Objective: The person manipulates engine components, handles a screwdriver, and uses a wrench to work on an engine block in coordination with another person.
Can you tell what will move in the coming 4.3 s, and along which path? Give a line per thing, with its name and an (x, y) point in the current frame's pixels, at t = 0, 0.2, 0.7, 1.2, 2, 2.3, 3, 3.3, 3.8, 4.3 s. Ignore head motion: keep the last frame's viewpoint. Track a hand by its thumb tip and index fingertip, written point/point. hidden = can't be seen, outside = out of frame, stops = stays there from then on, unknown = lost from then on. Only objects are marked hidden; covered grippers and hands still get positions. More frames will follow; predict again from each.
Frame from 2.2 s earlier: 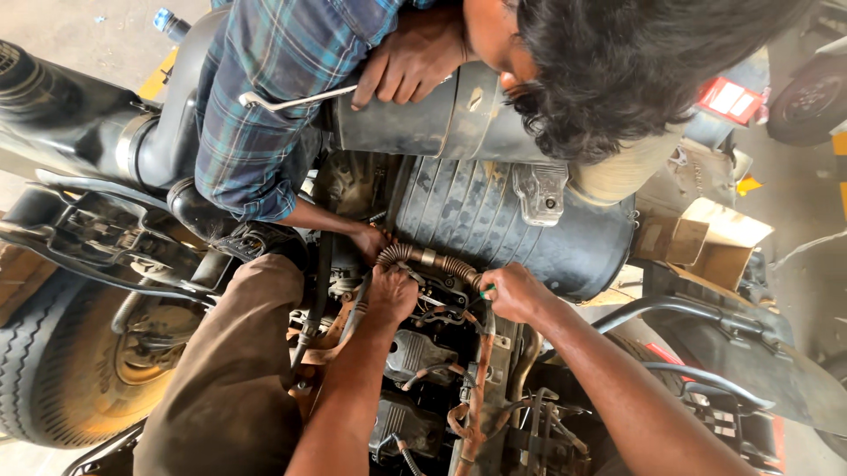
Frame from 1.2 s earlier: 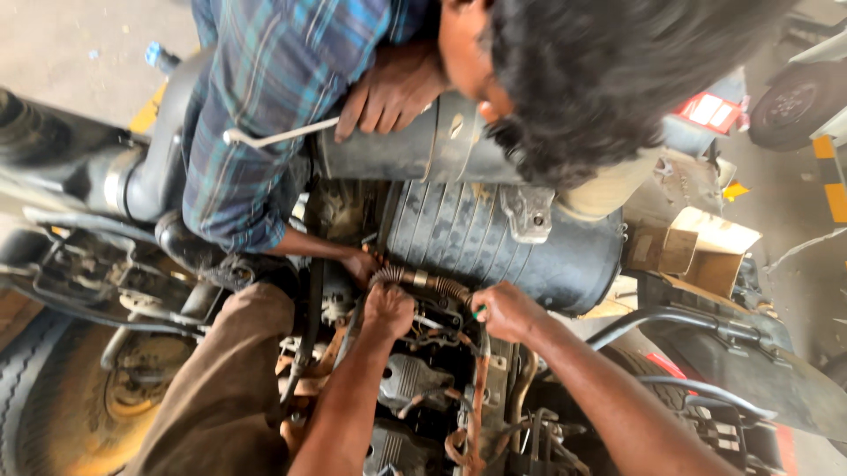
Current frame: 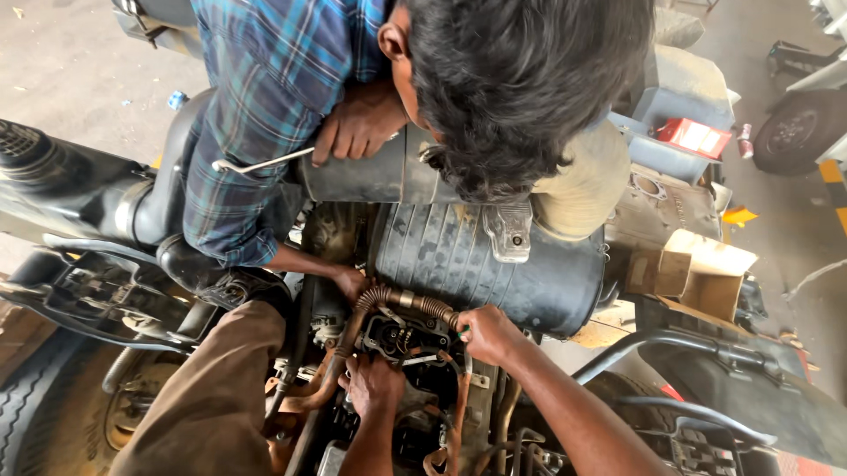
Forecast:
left hand: (394, 364)/(382, 365) (396, 363)/(382, 359) (390, 359)/(384, 366) (390, 358)/(382, 364) (391, 359)/(383, 364) (390, 359)/(379, 361) (392, 297)/(397, 278) (391, 298)/(383, 303) (399, 298)/(384, 302) (392, 312)/(381, 288)
right hand: (466, 339)/(459, 332) (465, 337)/(459, 330) (468, 334)/(463, 328) (469, 336)/(463, 328) (470, 335)/(463, 328) (469, 333)/(463, 328) (477, 339)/(465, 332) (482, 347)/(470, 338) (479, 340)/(476, 337) (484, 323)/(476, 344)

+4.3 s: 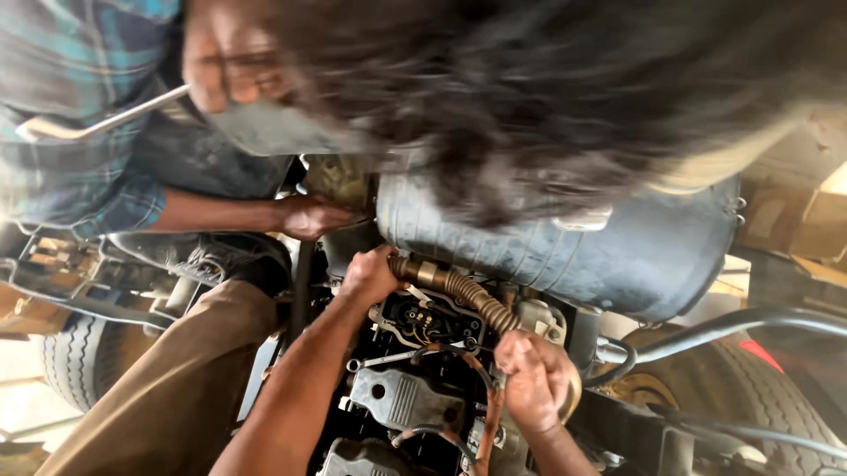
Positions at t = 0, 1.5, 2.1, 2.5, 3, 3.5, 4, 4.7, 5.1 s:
left hand: (408, 286)/(394, 253) (403, 296)/(397, 257) (403, 289)/(373, 249) (402, 287)/(387, 247) (400, 289)/(393, 249) (406, 284)/(391, 250) (407, 279)/(394, 251) (410, 295)/(394, 245) (400, 281)/(397, 245)
right hand: (522, 342)/(509, 366) (508, 349)/(498, 373) (499, 336)/(497, 362) (490, 331)/(484, 356) (492, 334)/(490, 364) (508, 327)/(495, 347) (525, 330)/(512, 337) (515, 315)/(498, 338) (516, 310)/(498, 333)

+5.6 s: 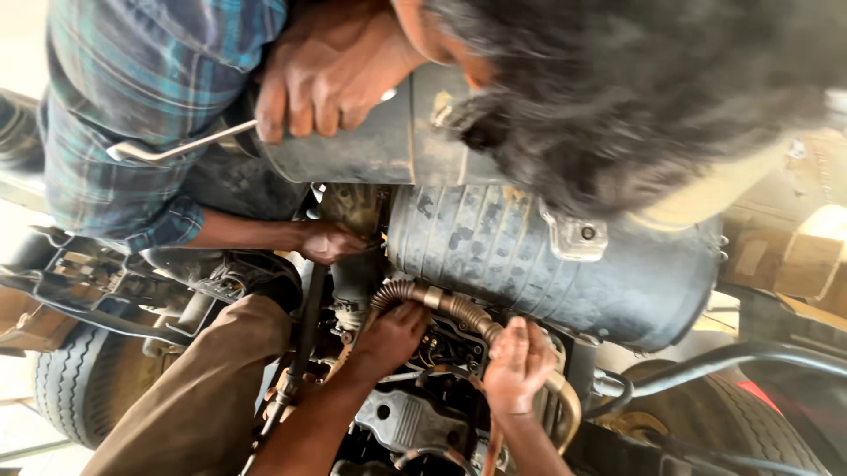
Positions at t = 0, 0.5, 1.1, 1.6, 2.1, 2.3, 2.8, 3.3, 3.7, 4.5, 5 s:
left hand: (410, 329)/(422, 310) (412, 315)/(410, 316) (419, 312)/(418, 302) (430, 310)/(418, 310) (431, 307)/(420, 313) (432, 308)/(420, 314) (423, 308)/(420, 313) (426, 309)/(417, 312) stops
right hand: (525, 319)/(507, 339) (517, 317)/(503, 344) (522, 312)/(506, 336) (524, 307)/(509, 333) (525, 307)/(511, 334) (525, 309)/(510, 334) (526, 312)/(512, 335) (501, 347)/(488, 362) (513, 340)/(500, 371) (513, 334)/(493, 363) (519, 335)/(503, 367)

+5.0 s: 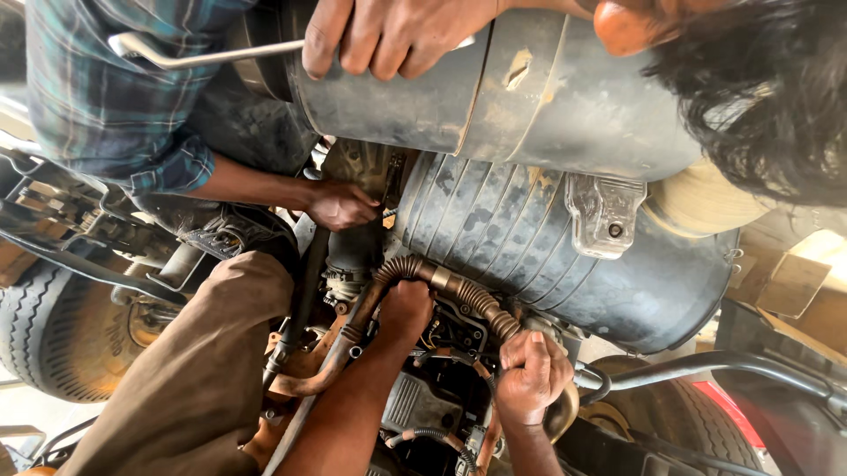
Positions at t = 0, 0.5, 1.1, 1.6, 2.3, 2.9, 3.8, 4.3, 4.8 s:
left hand: (434, 294)/(422, 302) (421, 293)/(418, 299) (417, 302)/(416, 305) (415, 301)/(413, 303) (404, 347)/(401, 350) (421, 316)/(417, 316) (425, 315)/(422, 311) (422, 322)/(419, 317) (416, 330)/(414, 330)
right hand: (542, 335)/(520, 365) (540, 336)/(519, 364) (537, 335)/(515, 362) (541, 331)/(519, 359) (541, 328)/(525, 355) (529, 329)/(522, 355) (533, 324)/(528, 351) (524, 324)/(516, 354) (529, 323)/(521, 348)

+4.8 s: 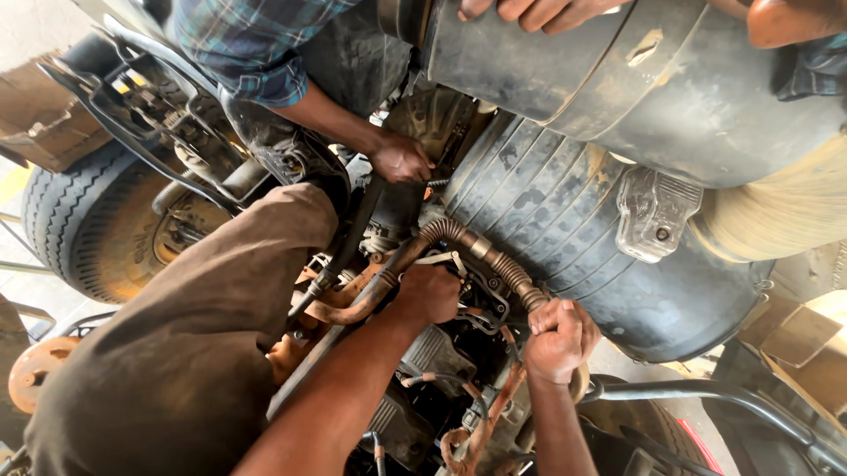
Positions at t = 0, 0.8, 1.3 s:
thin metal feeler gauge: (441, 258) (458, 269) hidden
left hand: (446, 297)/(443, 298) (446, 290)/(443, 287) (450, 268)/(446, 274)

